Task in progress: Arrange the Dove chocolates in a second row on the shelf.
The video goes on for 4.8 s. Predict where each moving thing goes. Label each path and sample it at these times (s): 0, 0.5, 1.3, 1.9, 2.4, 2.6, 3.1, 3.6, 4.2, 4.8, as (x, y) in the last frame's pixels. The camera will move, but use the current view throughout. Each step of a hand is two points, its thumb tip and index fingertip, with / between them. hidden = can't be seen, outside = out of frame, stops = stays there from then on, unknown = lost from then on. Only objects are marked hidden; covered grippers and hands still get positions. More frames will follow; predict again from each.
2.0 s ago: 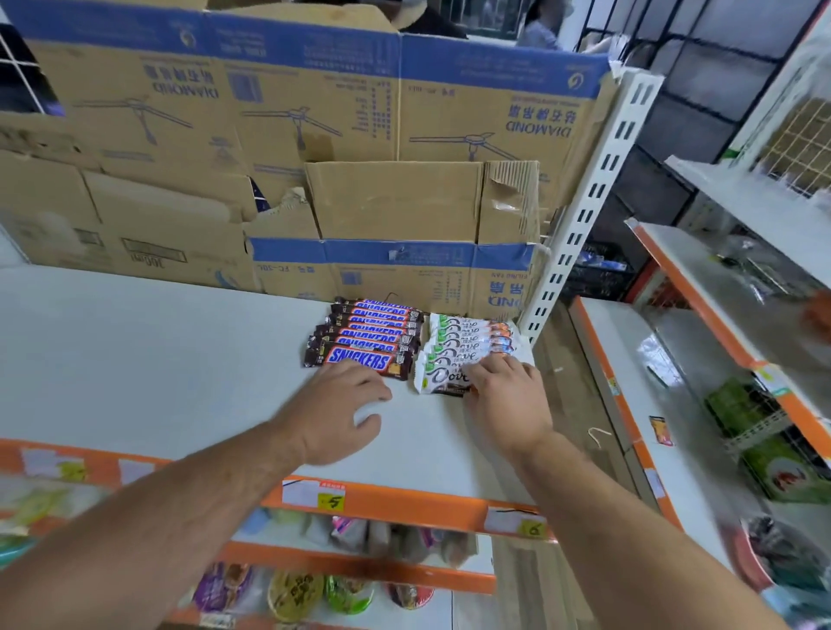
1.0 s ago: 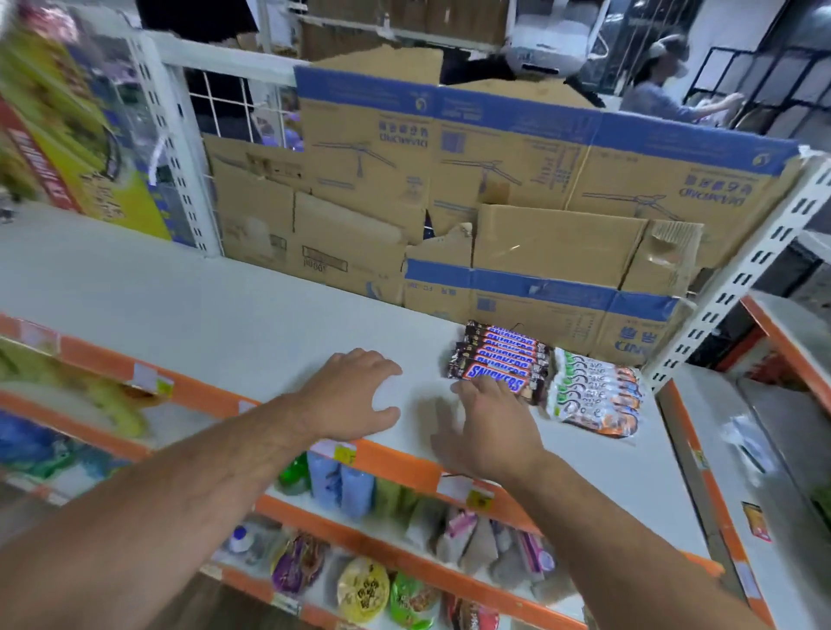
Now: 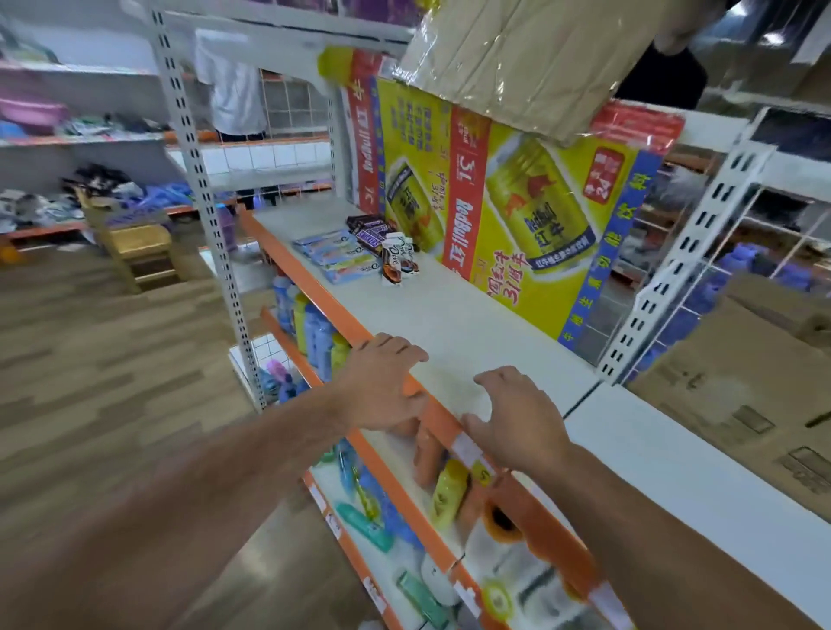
large Snickers bar: (373, 240) (373, 240) (376, 237) (389, 231) (413, 264) (430, 298) (587, 489) outside outside outside
white and brown Dove chocolate bar: (392, 264) (392, 264) (385, 252) (379, 257) (397, 303) (411, 340) (544, 590) outside outside hidden
left hand: (428, 391)/(428, 352) (374, 278)/(376, 259) (365, 241)/(372, 236) (370, 239)/(386, 223) (392, 264)/(409, 253) (406, 298)/(424, 281) (540, 485)/(574, 463) outside outside outside
right hand: (463, 413)/(474, 375) (398, 292)/(409, 278) (373, 270)/(397, 264) (383, 272)/(397, 259) (406, 326)/(416, 304) (421, 368)/(434, 339) outside/(594, 598) outside outside unknown

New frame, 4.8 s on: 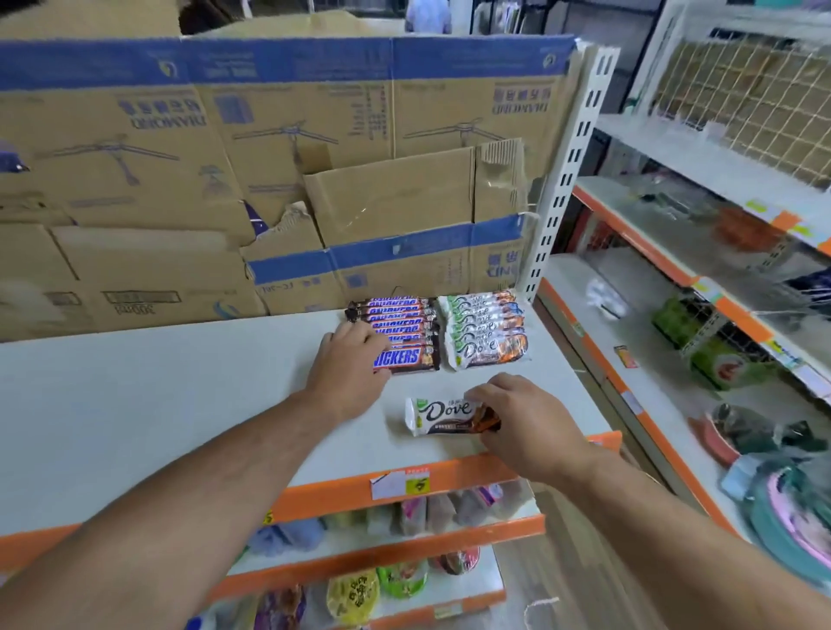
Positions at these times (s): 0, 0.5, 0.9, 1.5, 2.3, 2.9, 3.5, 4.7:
white and brown Dove chocolate bar: (452, 414) (457, 400) (473, 385) (487, 361) (487, 354) (495, 356) stops
left hand: (389, 369)/(387, 345) (390, 366)/(390, 343) (393, 381)/(396, 364) (414, 405)/(411, 394) (414, 406)/(411, 393) (249, 450)/(246, 407) outside outside
right hand: (491, 432)/(463, 393) (487, 419)/(469, 381) (502, 400)/(483, 369) (500, 375)/(494, 355) (496, 375)/(493, 346) (325, 461)/(334, 392) outside outside

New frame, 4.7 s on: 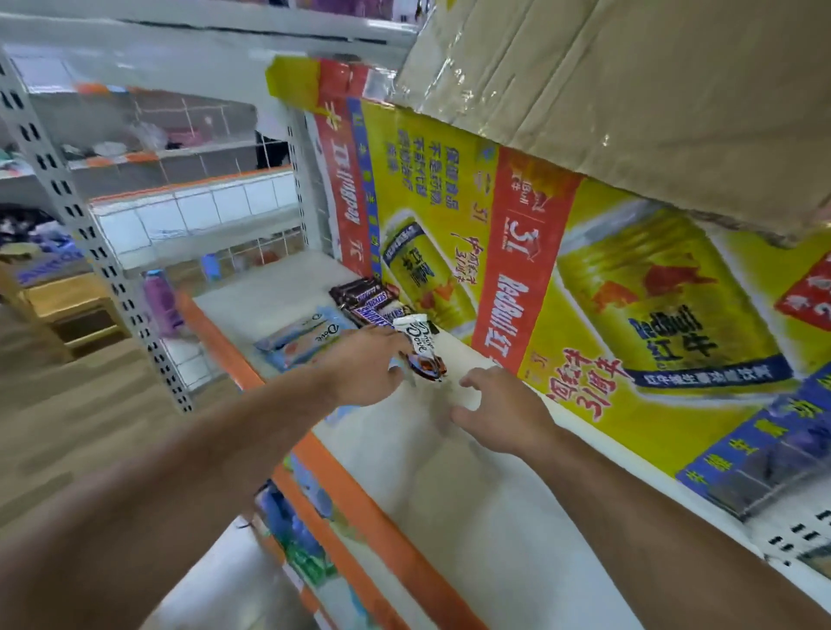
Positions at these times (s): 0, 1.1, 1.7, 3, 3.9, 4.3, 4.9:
large Snickers bar: (377, 317) (385, 313) (449, 347) hidden hidden hidden hidden
white and blue Dove chocolate bar: (417, 333) (418, 349) (460, 416) hidden hidden hidden hidden
left hand: (398, 362)/(410, 349) (373, 317)/(393, 305) (432, 358)/(451, 336) unknown
right hand: (448, 404)/(460, 378) (434, 387)/(452, 372) (486, 454)/(498, 424) unknown

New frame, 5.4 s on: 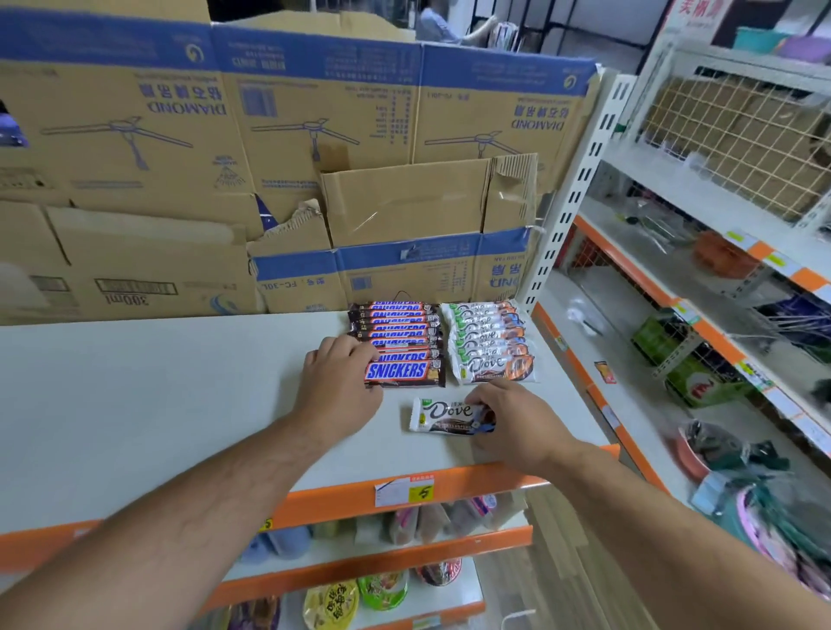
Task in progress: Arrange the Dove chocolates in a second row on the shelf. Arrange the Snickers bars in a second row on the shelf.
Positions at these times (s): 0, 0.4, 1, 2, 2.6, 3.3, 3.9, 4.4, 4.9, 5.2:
white and blue Dove chocolate bar: (453, 416) (484, 380) (485, 377) (501, 374) stops
left hand: (379, 382)/(374, 356) (427, 422)/(421, 403) (429, 422)/(420, 404) (351, 440)/(335, 401) outside outside outside outside outside outside
right hand: (479, 438)/(466, 401) (510, 395)/(500, 369) (508, 392)/(501, 371) (413, 446)/(410, 404) outside outside outside outside outside outside

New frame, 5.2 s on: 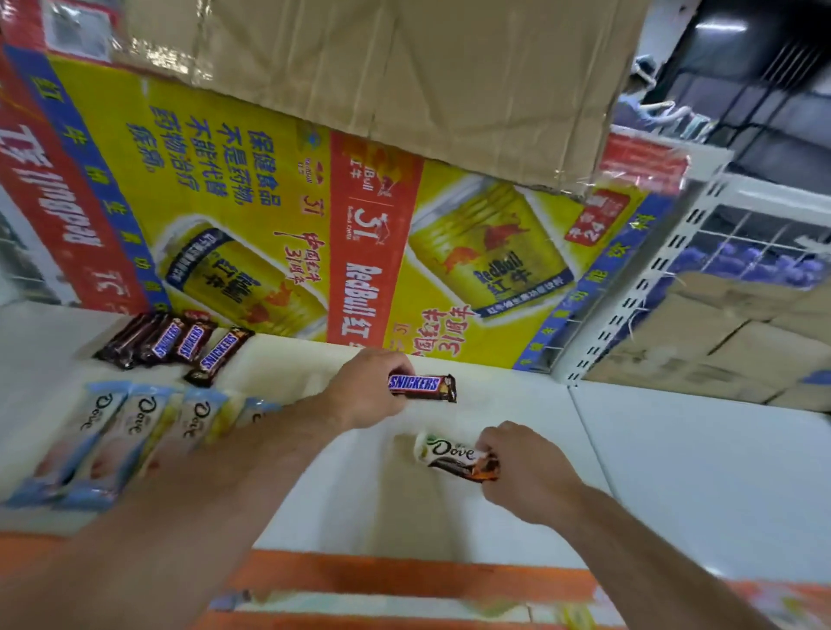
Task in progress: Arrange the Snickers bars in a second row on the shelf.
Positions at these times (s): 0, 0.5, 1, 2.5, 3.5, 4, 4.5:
small Snickers bar: (419, 386) (601, 451) (828, 517) outside outside outside (812, 435)
white and brown Dove chocolate bar: (457, 457) (654, 531) outside outside outside outside outside
left hand: (403, 398)/(412, 381) (592, 472)/(601, 449) (830, 541)/outside outside outside outside outside
right hand: (490, 475)/(476, 451) (708, 560)/(676, 524) outside outside outside outside outside

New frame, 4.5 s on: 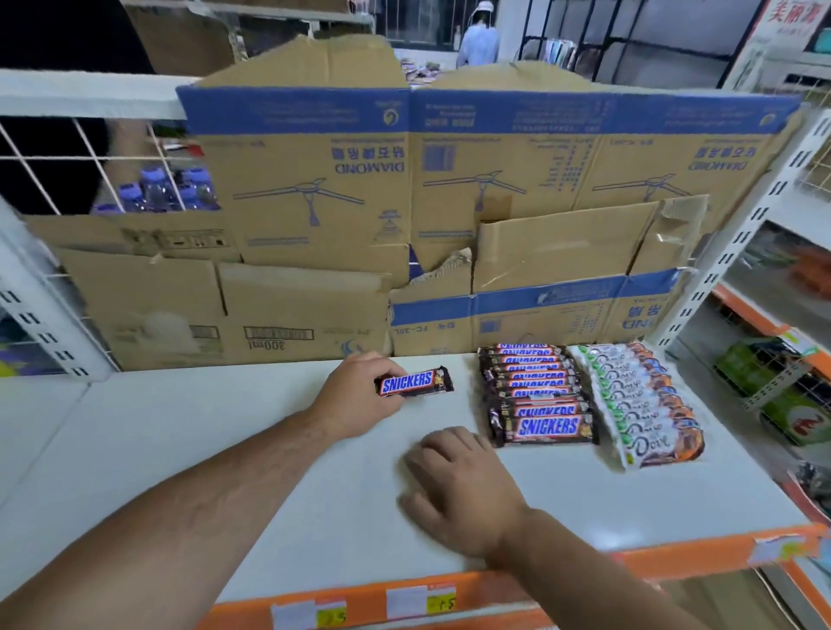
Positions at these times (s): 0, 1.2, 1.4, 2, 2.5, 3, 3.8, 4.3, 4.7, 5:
left hand: (397, 399)/(406, 381) (402, 382)/(398, 352) (378, 410)/(373, 375) (105, 626)/(105, 551) outside outside outside outside outside outside
right hand: (406, 499)/(412, 469) (404, 490)/(406, 462) (403, 495)/(404, 466) (252, 591)/(253, 519) outside outside outside outside outside outside

